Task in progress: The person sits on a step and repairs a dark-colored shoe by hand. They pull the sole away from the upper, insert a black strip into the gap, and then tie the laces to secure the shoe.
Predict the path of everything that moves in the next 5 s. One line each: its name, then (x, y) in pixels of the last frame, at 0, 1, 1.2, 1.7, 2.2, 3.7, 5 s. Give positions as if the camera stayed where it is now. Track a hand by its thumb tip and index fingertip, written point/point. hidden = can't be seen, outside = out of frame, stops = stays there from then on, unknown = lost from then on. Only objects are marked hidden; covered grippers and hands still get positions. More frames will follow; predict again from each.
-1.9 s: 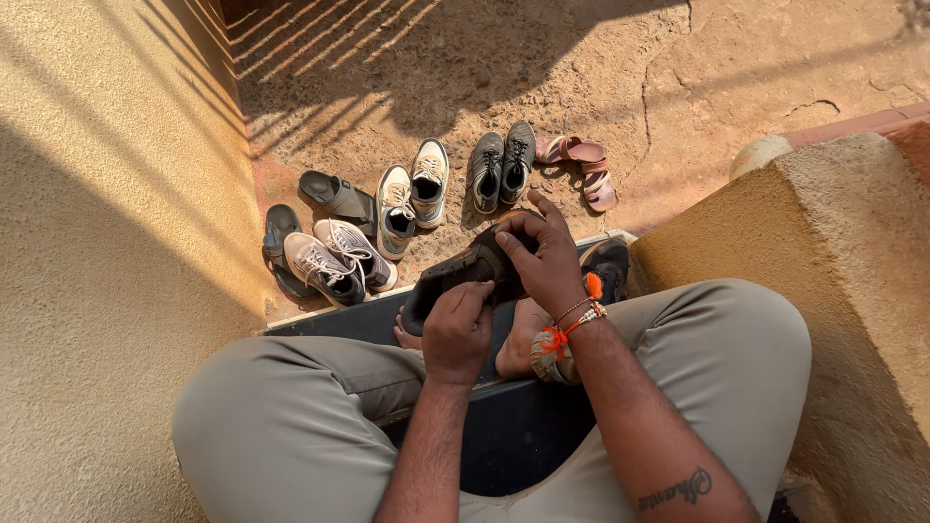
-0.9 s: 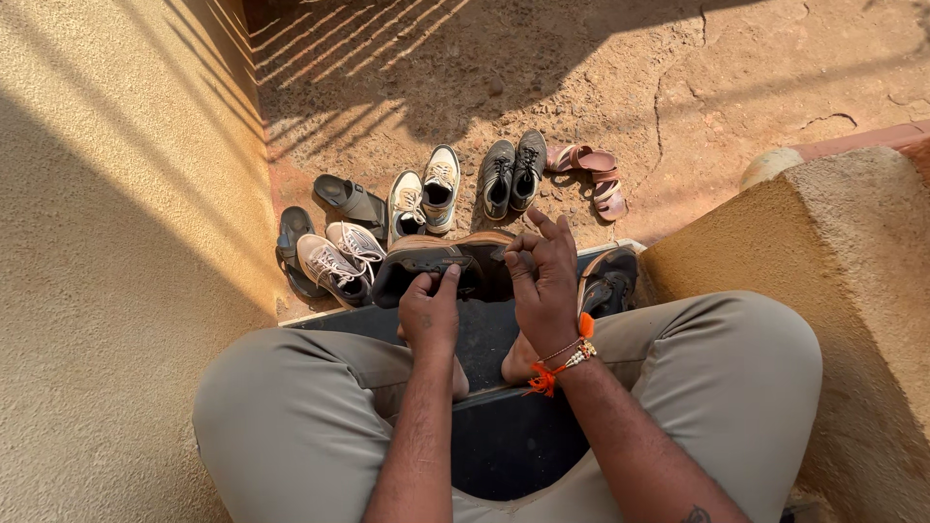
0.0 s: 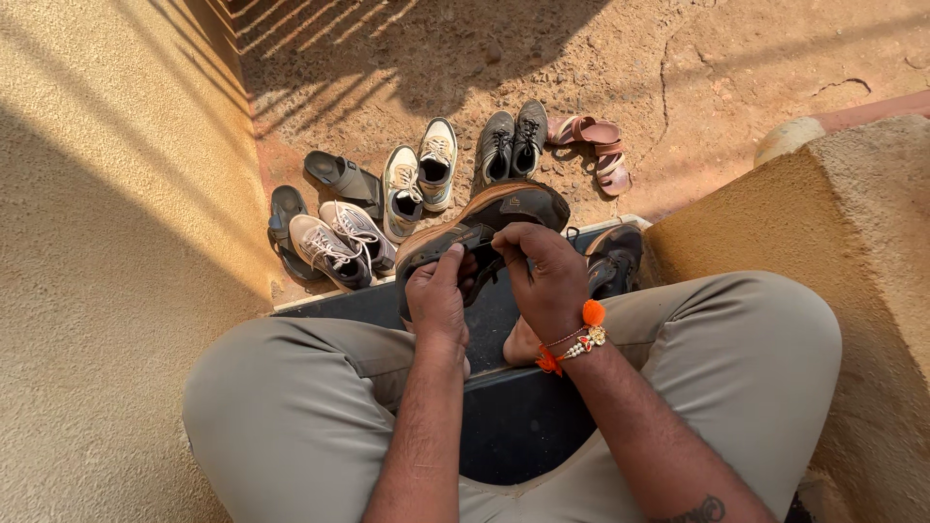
dark sneaker with tan sole: (477, 244) (476, 240) (479, 241) (488, 230) (479, 240) (476, 240) (472, 298)
black shoelace: hidden hidden hidden hidden hidden (470, 259) (488, 274)
left hand: (454, 248)/(464, 256) (462, 250)/(472, 254) (459, 250)/(467, 253) (455, 250)/(464, 253) (452, 253)/(469, 257) (459, 289)/(429, 268) (457, 321)/(443, 311)
right hand: (502, 245)/(502, 237) (499, 230)/(514, 234) (500, 235)/(509, 236) (486, 238)/(502, 236) (477, 251)/(471, 238) (496, 307)/(519, 244) (506, 263)/(526, 259)

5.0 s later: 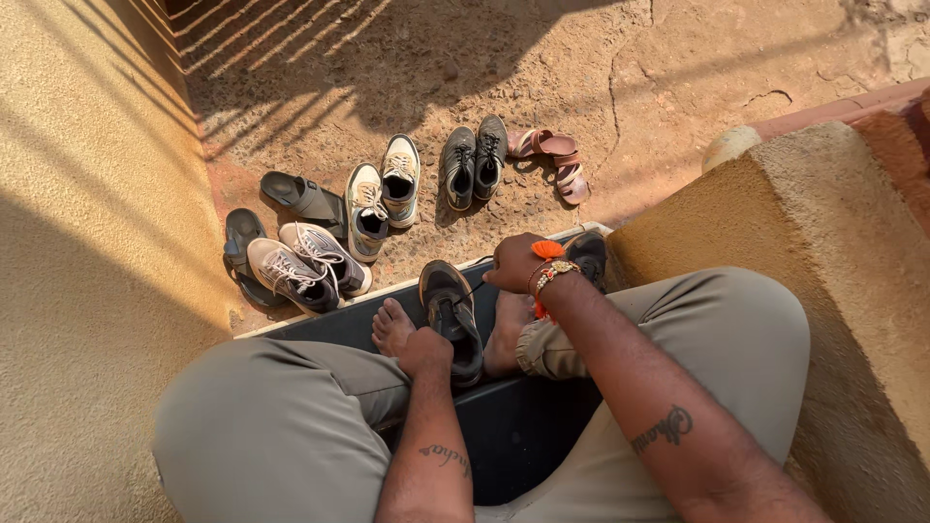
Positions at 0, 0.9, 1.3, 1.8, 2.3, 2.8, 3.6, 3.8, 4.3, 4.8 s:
dark sneaker with tan sole: (453, 320) (506, 360) (506, 360) (506, 360) (506, 360) (506, 360) (506, 360) (506, 360) (446, 312) (447, 299)
black shoelace: (468, 292) (453, 311) (455, 312) (463, 314) (472, 291) (488, 292) (498, 289) (466, 295) (467, 283) (471, 261)
left hand: (439, 340)/(425, 331) (409, 299)/(412, 312) (362, 279)/(382, 290) (422, 277)/(436, 273) (468, 300)/(478, 291) (487, 295)/(484, 282) (503, 276)/(489, 279) (315, 187)/(310, 185) (460, 333)/(440, 322) (436, 323)/(427, 305)
right hand: (485, 281)/(505, 275) (468, 293)/(480, 293) (498, 294)/(513, 286) (522, 230)/(521, 241) (509, 259)/(500, 237) (510, 285)/(510, 272) (505, 272)/(507, 256) (579, 172)/(573, 164) (524, 186)/(523, 177) (496, 218)/(496, 209)

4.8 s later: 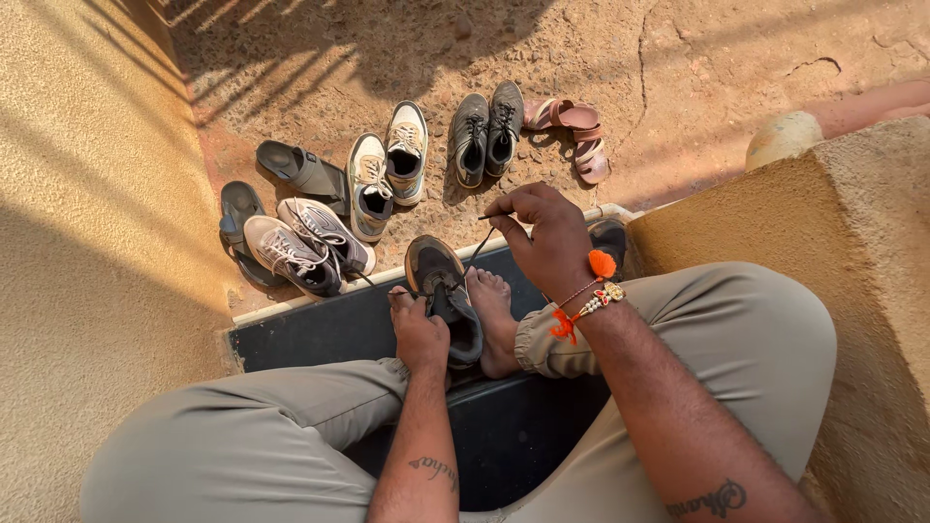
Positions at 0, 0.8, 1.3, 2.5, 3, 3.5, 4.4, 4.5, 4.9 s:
dark sneaker with tan sole: (445, 295) (496, 299) (477, 282) (457, 269) (455, 292) (452, 297) (446, 297) (449, 295) (449, 315)
black shoelace: (468, 266) (462, 268) (458, 270) (425, 275) (451, 282) (450, 293) (430, 308) (429, 312) (440, 319)
left hand: (433, 317)/(424, 298) (437, 298)/(442, 284) (424, 299)/(431, 293) (434, 290)/(425, 285) (423, 308)/(395, 304) (423, 301)/(385, 303) (411, 341)/(386, 343) (433, 370)/(407, 356) (419, 364)/(429, 361)
right hand: (496, 221)/(496, 212) (478, 316)/(451, 293) (487, 278)/(475, 261) (448, 283)/(440, 266) (469, 331)/(484, 303) (475, 302)/(511, 272) (471, 303)/(516, 270) (472, 304)/(497, 277) (433, 351)/(425, 329)

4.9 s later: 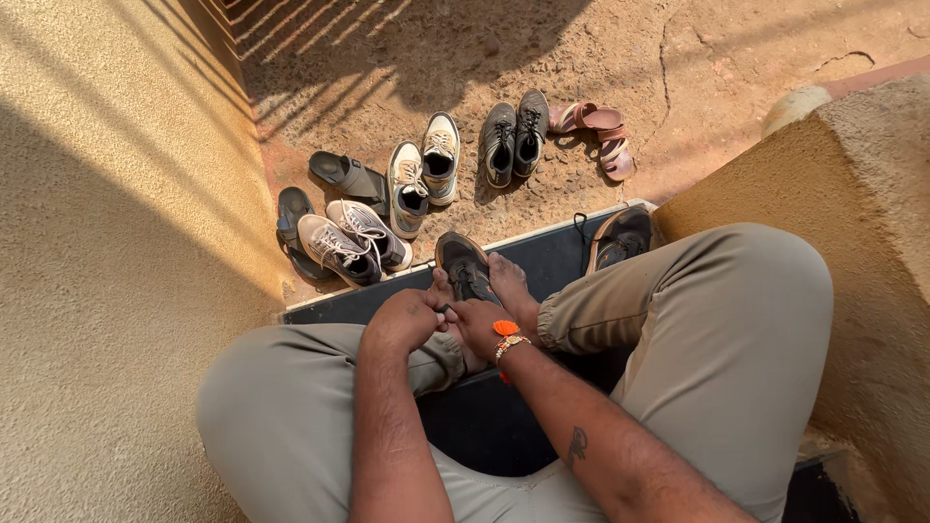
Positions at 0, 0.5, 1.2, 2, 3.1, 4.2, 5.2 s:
black shoelace: (459, 283) (461, 263) (397, 303) (464, 265) (441, 283) (462, 265) (453, 230)
left hand: (440, 319)/(449, 319) (450, 306)/(457, 298) (278, 220)/(277, 203) (445, 286)/(439, 257) (412, 276)/(400, 267) (453, 269)/(443, 268) (413, 245)/(397, 216)
right hand: (454, 316)/(447, 297) (402, 355)/(403, 341) (425, 309)/(430, 312) (443, 298)/(433, 267) (497, 288)/(500, 283) (486, 295)/(487, 291) (508, 207)/(502, 201)

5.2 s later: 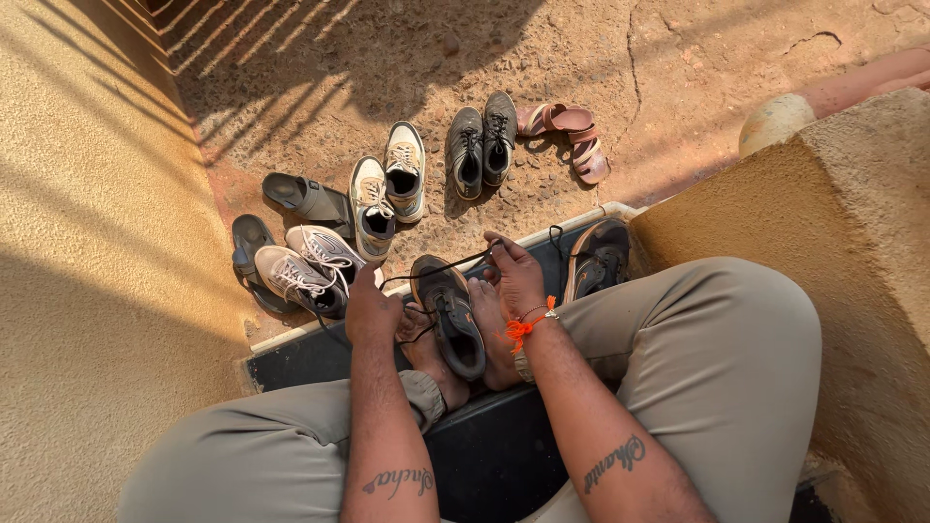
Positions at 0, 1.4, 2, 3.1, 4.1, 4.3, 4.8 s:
dark sneaker with tan sole: (449, 314) (456, 312) (440, 283) (472, 313) (443, 283) (449, 284) (463, 315)
black shoelace: (436, 270) (438, 293) (447, 297) hidden hidden hidden (464, 304)
left hand: (394, 288)/(376, 258) (428, 257)/(424, 258) (422, 266)/(419, 259) (453, 308)/(447, 306) (448, 285)/(453, 275) (452, 284)/(463, 277) (452, 302)/(460, 295)
right hand: (494, 243)/(487, 235) (464, 277)/(468, 268) (476, 282)/(472, 273) (480, 287)/(470, 273) (467, 297)/(467, 283) (465, 299)/(470, 287) (477, 320)/(475, 307)

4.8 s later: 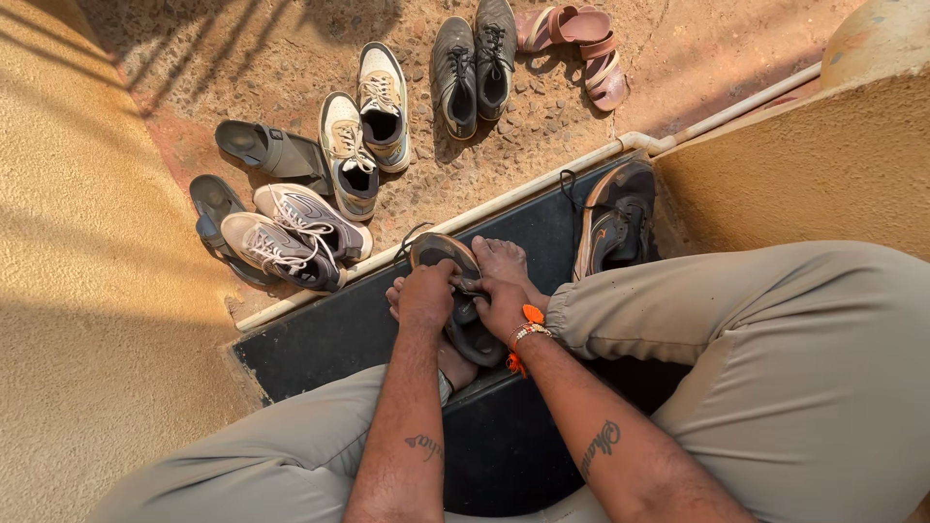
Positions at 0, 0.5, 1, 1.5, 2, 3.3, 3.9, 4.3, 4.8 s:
black shoelace: (458, 283) (459, 291) (446, 297) (458, 295) (465, 288) (486, 273) (473, 286) (445, 295) (443, 301)
left hand: (445, 283)/(453, 275) (454, 301)/(455, 275) (441, 319)/(428, 296) (447, 297)/(452, 288) (451, 290)/(456, 288) (446, 316)/(439, 300) (426, 304)/(426, 307) (446, 319)/(425, 298) (416, 314)/(414, 307)
right hand: (474, 300)/(470, 285) (471, 296)/(478, 248) (463, 309)/(474, 274) (464, 319)/(474, 303) (477, 295)/(482, 289) (559, 246)/(553, 244) (510, 274)/(513, 268) (465, 283)/(467, 264) (497, 293)/(480, 244)

